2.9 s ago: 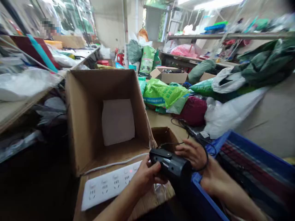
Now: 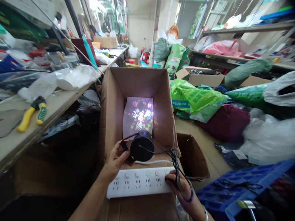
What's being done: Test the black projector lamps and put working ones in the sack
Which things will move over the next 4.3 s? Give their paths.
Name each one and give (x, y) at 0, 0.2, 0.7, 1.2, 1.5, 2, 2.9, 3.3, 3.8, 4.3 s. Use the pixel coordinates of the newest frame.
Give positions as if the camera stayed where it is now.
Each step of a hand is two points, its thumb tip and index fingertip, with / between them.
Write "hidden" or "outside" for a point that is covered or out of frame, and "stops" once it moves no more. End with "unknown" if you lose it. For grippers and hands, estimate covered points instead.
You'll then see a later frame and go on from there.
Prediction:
black projector lamp: (142, 146) (142, 146) (144, 148) (148, 152) (153, 158) (168, 173) (191, 174) (210, 192) (231, 212) (235, 216)
small mallet with yellow tip: (250, 212) (250, 212) (250, 212) (250, 212) (250, 212) (250, 212) (250, 212) outside outside outside
left hand: (131, 150)/(128, 142) (129, 150)/(125, 142) (131, 153)/(126, 145) (133, 157)/(130, 148) (140, 171)/(140, 160) (148, 188)/(153, 176) (201, 198)/(197, 181) unknown
right hand: (169, 180)/(165, 180) (169, 179)/(165, 179) (168, 180)/(166, 179) (170, 178)/(169, 178) (175, 177)/(173, 167) (176, 194)/(178, 168) (208, 215)/(201, 197) outside outside outside

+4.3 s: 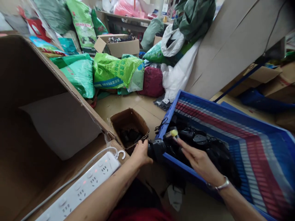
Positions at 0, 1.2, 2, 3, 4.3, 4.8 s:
black projector lamp: (156, 149) (151, 144) (142, 142) (147, 162) hidden hidden
small mallet with yellow tip: (177, 141) (178, 139) (166, 138) (162, 146) hidden hidden
left hand: (151, 162)/(149, 146) (148, 154)/(150, 150) (146, 149)/(146, 146) (145, 159)/(141, 138) unknown
right hand: (184, 150)/(179, 138) (174, 147)/(173, 144) (166, 141)/(167, 133) (158, 179)/(149, 152) unknown

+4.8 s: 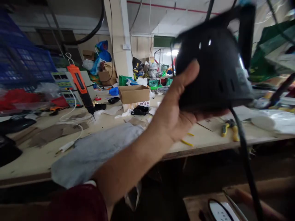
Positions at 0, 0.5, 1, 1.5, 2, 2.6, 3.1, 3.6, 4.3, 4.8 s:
black projector lamp: (213, 71) (129, 134) (121, 134) (128, 120) (126, 118) (116, 131) (122, 128) (114, 127) (115, 130) (114, 130)
orange electric screwdriver: (80, 87) (80, 87) (80, 87) (80, 87) (80, 87) (80, 87) (78, 85) (105, 81) (78, 65) (82, 69)
left hand: (187, 71)/(223, 79) (128, 138)/(129, 126) (118, 147)/(122, 128) (108, 125)/(110, 116) (93, 123)/(106, 119) (119, 127)/(117, 121) (119, 137)/(124, 129) (111, 139)/(119, 124) (110, 141)/(117, 128) (110, 140)/(117, 129)

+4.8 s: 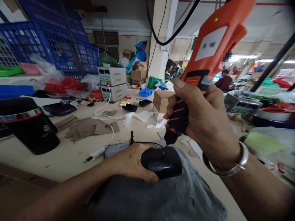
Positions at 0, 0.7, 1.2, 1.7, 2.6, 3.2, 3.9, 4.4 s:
black projector lamp: (161, 163) (163, 163) (162, 162) (171, 178) (151, 124) (164, 168) (164, 169) (164, 171)
orange electric screwdriver: (201, 71) (209, 76) hidden hidden hidden hidden (224, 78) (216, 86)
left hand: (157, 182)/(162, 159) (160, 182)/(161, 159) (163, 174)/(159, 150) (158, 178)/(162, 155) (151, 136)/(147, 120) (159, 181)/(161, 156) (159, 182)/(162, 157) (159, 189)/(162, 161)
right hand: (173, 80)/(177, 93) (174, 87)/(178, 100) (224, 75)/(224, 93) (218, 84)/(213, 102) unknown

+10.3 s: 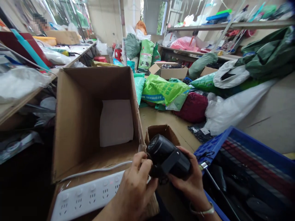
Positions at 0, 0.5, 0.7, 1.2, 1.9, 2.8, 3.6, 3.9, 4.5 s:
black projector lamp: (169, 157) (147, 169) (145, 171) (125, 178) (79, 164) (83, 138) (82, 150) (81, 152) (96, 150)
left hand: (150, 174)/(155, 166) (131, 190)/(131, 182) (131, 196)/(129, 183) (110, 193)/(106, 180) (61, 200)/(57, 185) (69, 157)/(65, 148) (68, 163)/(68, 152) (65, 165)/(65, 155) (81, 163)/(73, 154)
right hand: (167, 170)/(179, 150) (150, 185)/(156, 155) (145, 188)/(154, 157) (163, 183)/(159, 167) (140, 173)/(140, 171) (125, 185)/(127, 191) (128, 184)/(124, 182) (128, 184)/(124, 185) (130, 172)/(130, 174)

